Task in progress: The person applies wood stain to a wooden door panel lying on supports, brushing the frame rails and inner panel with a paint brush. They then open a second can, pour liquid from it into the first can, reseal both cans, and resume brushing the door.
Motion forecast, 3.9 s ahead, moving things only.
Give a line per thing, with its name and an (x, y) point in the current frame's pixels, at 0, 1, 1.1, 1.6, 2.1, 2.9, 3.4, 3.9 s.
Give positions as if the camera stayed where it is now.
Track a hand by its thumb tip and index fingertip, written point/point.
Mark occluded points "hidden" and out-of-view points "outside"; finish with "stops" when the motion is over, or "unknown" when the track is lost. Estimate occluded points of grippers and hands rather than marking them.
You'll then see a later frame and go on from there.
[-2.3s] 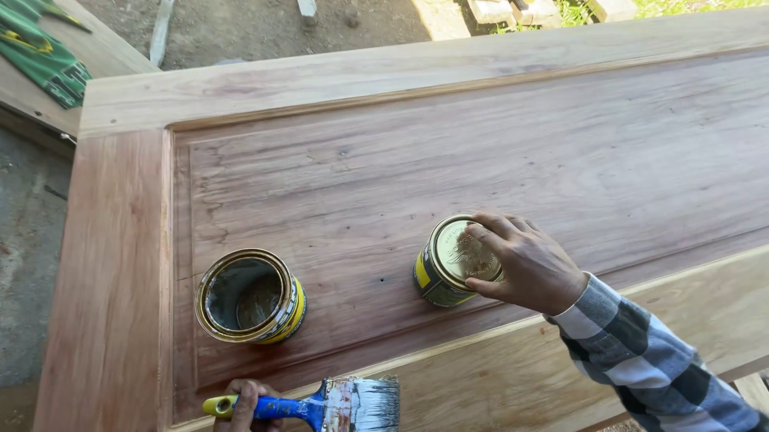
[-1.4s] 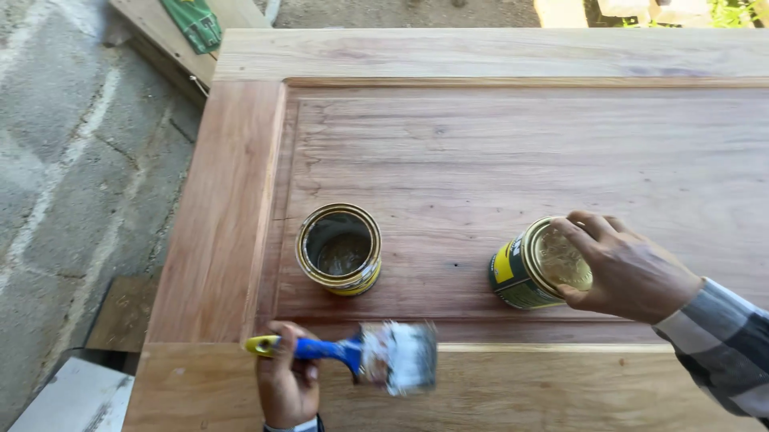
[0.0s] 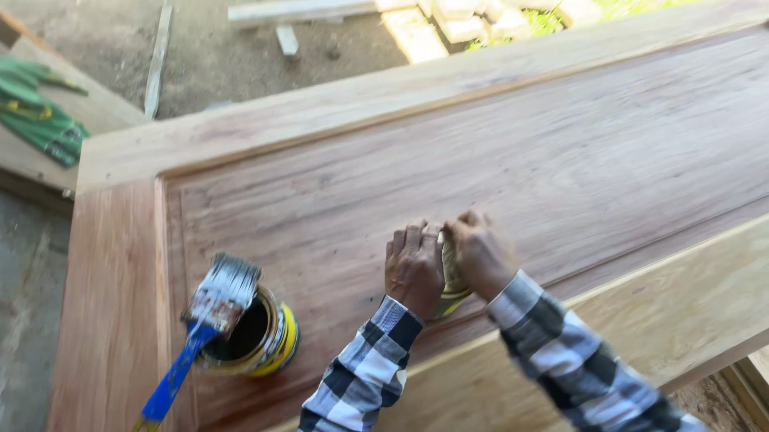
dark green and yellow can: (446, 283) (448, 293) (451, 295) (451, 297) (454, 267) (451, 272) (459, 279) (460, 283)
round metal can lid: (449, 259) hidden hidden hidden (452, 255) (420, 252) (418, 257) (395, 282)
left hand: (439, 244)/(435, 224) (446, 249)/(442, 231) (445, 250)/(442, 232) (445, 247)/(440, 219) (488, 286)/(443, 224) (424, 266)/(412, 214) (409, 269)/(409, 222) (383, 296)/(388, 247)
right hand: (453, 235)/(446, 227) (449, 236)/(449, 229) (451, 236)/(450, 231) (462, 222)/(456, 225) (459, 229)/(455, 220) (476, 324)/(475, 241) (448, 332)/(479, 246) (448, 339)/(481, 255)

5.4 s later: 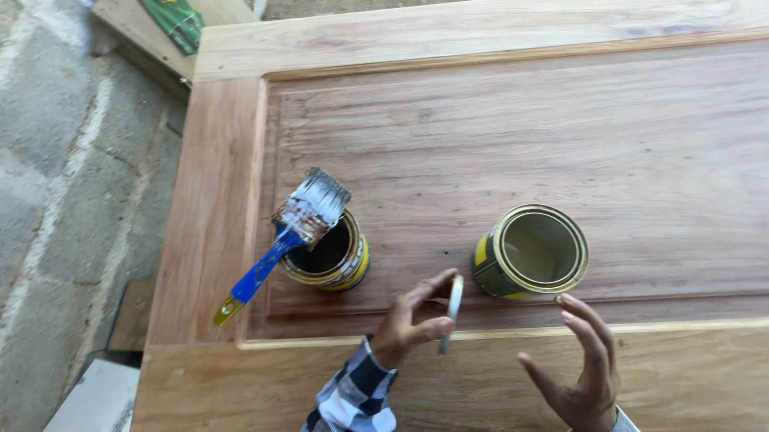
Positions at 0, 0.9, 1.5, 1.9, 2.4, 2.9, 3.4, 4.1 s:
round metal can lid: (452, 312) (469, 327) (465, 336) (474, 342) (483, 348) (488, 349) (459, 341) (453, 331)
left hand: (447, 325)/(452, 271) (477, 341)/(464, 281) (417, 310)/(475, 298) (441, 333)/(479, 295) (458, 349)/(477, 299) (465, 381)/(479, 304) (446, 365)/(457, 302) (439, 350)/(454, 297)
right hand: (522, 349)/(570, 311) (475, 392)/(516, 310) (474, 402)/(509, 301) (471, 404)/(501, 302) (467, 404)/(488, 306) (472, 403)/(493, 305) (527, 379)/(577, 304) (519, 300)/(593, 226)

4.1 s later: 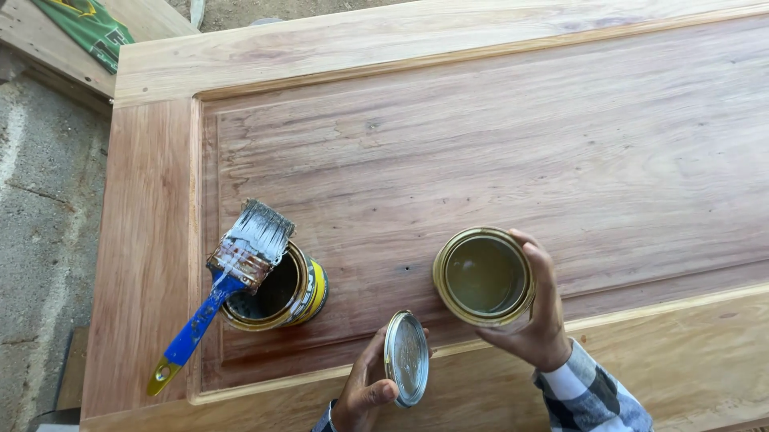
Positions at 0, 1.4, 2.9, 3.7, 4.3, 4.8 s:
dark green and yellow can: (484, 278) (470, 287) (458, 267) stops
round metal can lid: (407, 359) (394, 360) (368, 361) (413, 396) (482, 369) (468, 401)
left hand: (390, 386)/(408, 319) (377, 385)/(389, 323) (334, 400)/(372, 302) outside/(406, 329) (266, 370)/(279, 351) (202, 359)/(207, 339)
right hand: (470, 319)/(531, 243) (453, 332)/(503, 260) (473, 351)/(548, 262) outside/(407, 342) (557, 374)/(444, 319) outside/(441, 346)

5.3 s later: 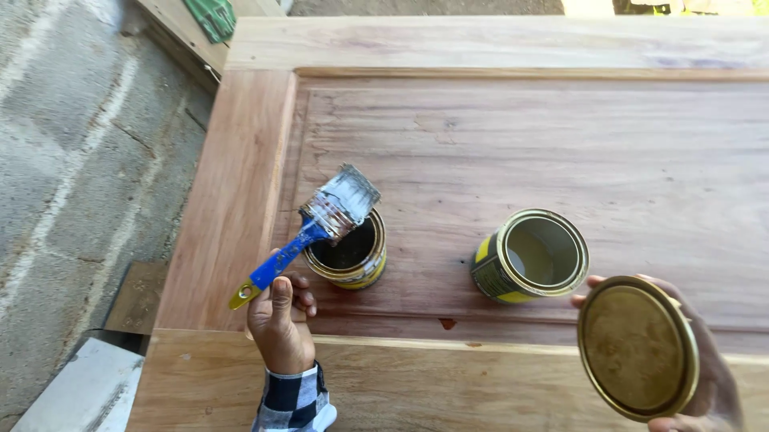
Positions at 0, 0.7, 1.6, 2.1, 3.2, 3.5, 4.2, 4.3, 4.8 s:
blue-handled paint brush: (311, 232) (267, 249) (259, 276) (253, 276) (191, 341) (186, 343) (191, 337) (189, 336) (367, 319)
open yellow and green Boysen can: (346, 247) (346, 247) (346, 247) (346, 247) (334, 286) (325, 311) (349, 214) (357, 196) (357, 196)
round metal can lid: (636, 348) (664, 317) (542, 258) (539, 255) (532, 260) stops
left hand: (279, 279)/(276, 255) (193, 290)/(216, 283) (189, 318)/(202, 293) (181, 321)/(198, 308) (103, 416)/(121, 396) (92, 417)/(109, 392) (99, 410)/(118, 389) (98, 410)/(126, 387) (319, 347)/(322, 343)
right hand: (656, 420)/(631, 278) (669, 358)/(683, 269) (538, 304)/(527, 212) (532, 310)/(526, 213) (345, 331)/(364, 239) (341, 347)/(348, 270) (366, 249)/(393, 198) (380, 274)/(390, 227) (591, 391)/(592, 373)

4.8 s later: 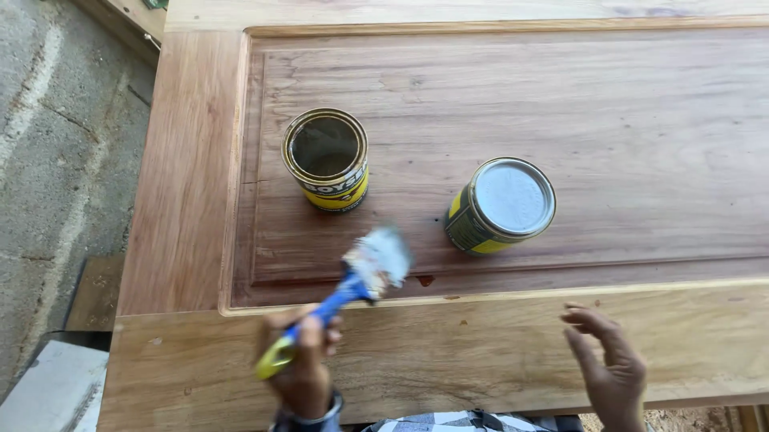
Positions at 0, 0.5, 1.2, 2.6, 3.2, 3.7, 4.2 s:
blue-handled paint brush: (351, 288) (362, 293) (415, 308) (396, 302) (292, 296) (372, 308) (353, 324)
dark green and yellow can: (497, 208) (497, 208) (497, 208) (513, 181) stops
round metal can lid: (512, 197) (512, 197) (512, 197) (526, 166) (533, 163) stops
left hand: (304, 317)/(307, 313) (357, 310)/(354, 310) (444, 333)/(431, 337) (362, 314)/(364, 311) (266, 308)/(267, 308) (327, 316)/(332, 311) (304, 317)/(312, 315)
right hand: (567, 336)/(567, 319) (638, 327)/(643, 322) unknown

